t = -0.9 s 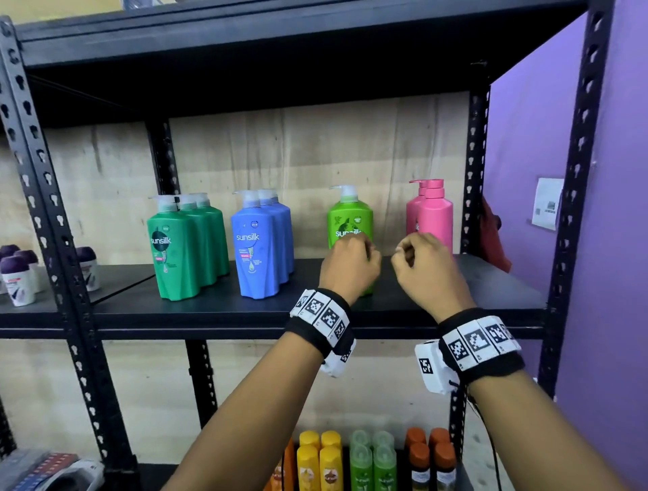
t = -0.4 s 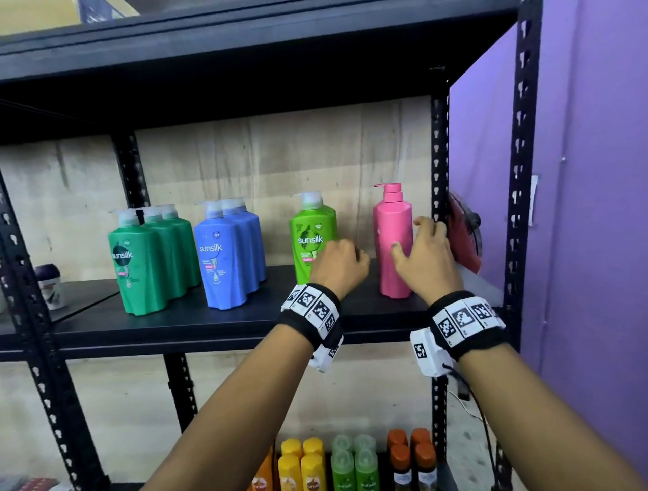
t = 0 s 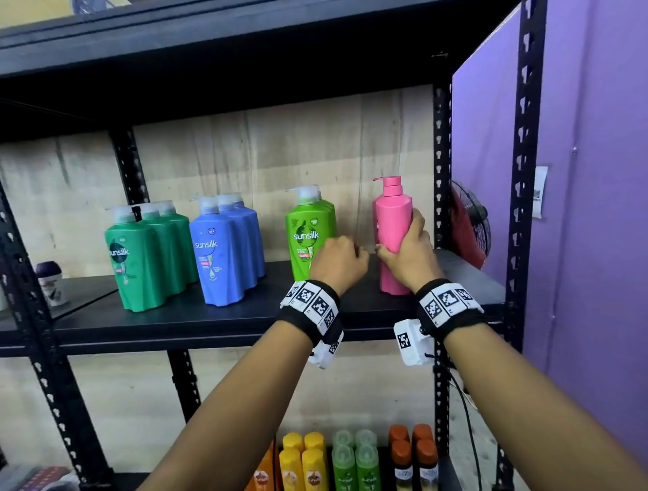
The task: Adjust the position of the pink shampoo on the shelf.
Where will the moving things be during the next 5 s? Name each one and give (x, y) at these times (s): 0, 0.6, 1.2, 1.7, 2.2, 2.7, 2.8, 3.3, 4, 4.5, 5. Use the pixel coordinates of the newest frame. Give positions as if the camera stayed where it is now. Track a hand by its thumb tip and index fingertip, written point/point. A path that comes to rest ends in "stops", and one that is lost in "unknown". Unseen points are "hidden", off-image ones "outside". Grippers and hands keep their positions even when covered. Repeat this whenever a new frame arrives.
pink Sunsilk pump bottle: (394, 238) (448, 236) (449, 234) (450, 234) (450, 235) (450, 235) (450, 235) (439, 237) (404, 240) stops
left hand: (362, 248)/(352, 257) (396, 231)/(388, 235) (408, 215)/(369, 211) (408, 218)/(372, 216) (407, 221)/(370, 216) (409, 222)/(372, 219) (409, 223)/(374, 220) (406, 232)/(393, 240) (402, 256)/(388, 245) (396, 252)/(377, 239) (407, 260)/(391, 254)
right hand: (379, 249)/(414, 213) (432, 247)/(464, 214) (436, 247)/(465, 216) (436, 247)/(467, 217) (436, 248)/(466, 218) (436, 248)/(466, 220) (436, 247)/(466, 220) (440, 246)/(448, 230) (415, 246)/(418, 233) (404, 253)/(417, 230) (405, 240)/(418, 222)

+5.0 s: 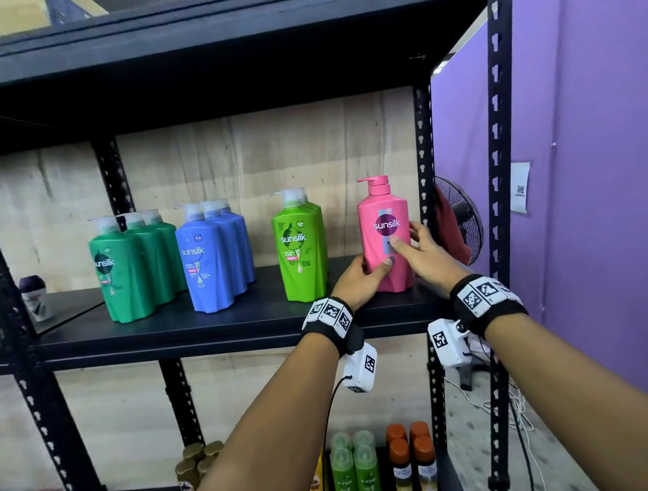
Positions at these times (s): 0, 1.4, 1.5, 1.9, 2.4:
right hand: (391, 238)/(403, 220) (366, 175)/(367, 180) (367, 175)/(368, 180) (367, 173)/(364, 181) (373, 196)/(388, 168)

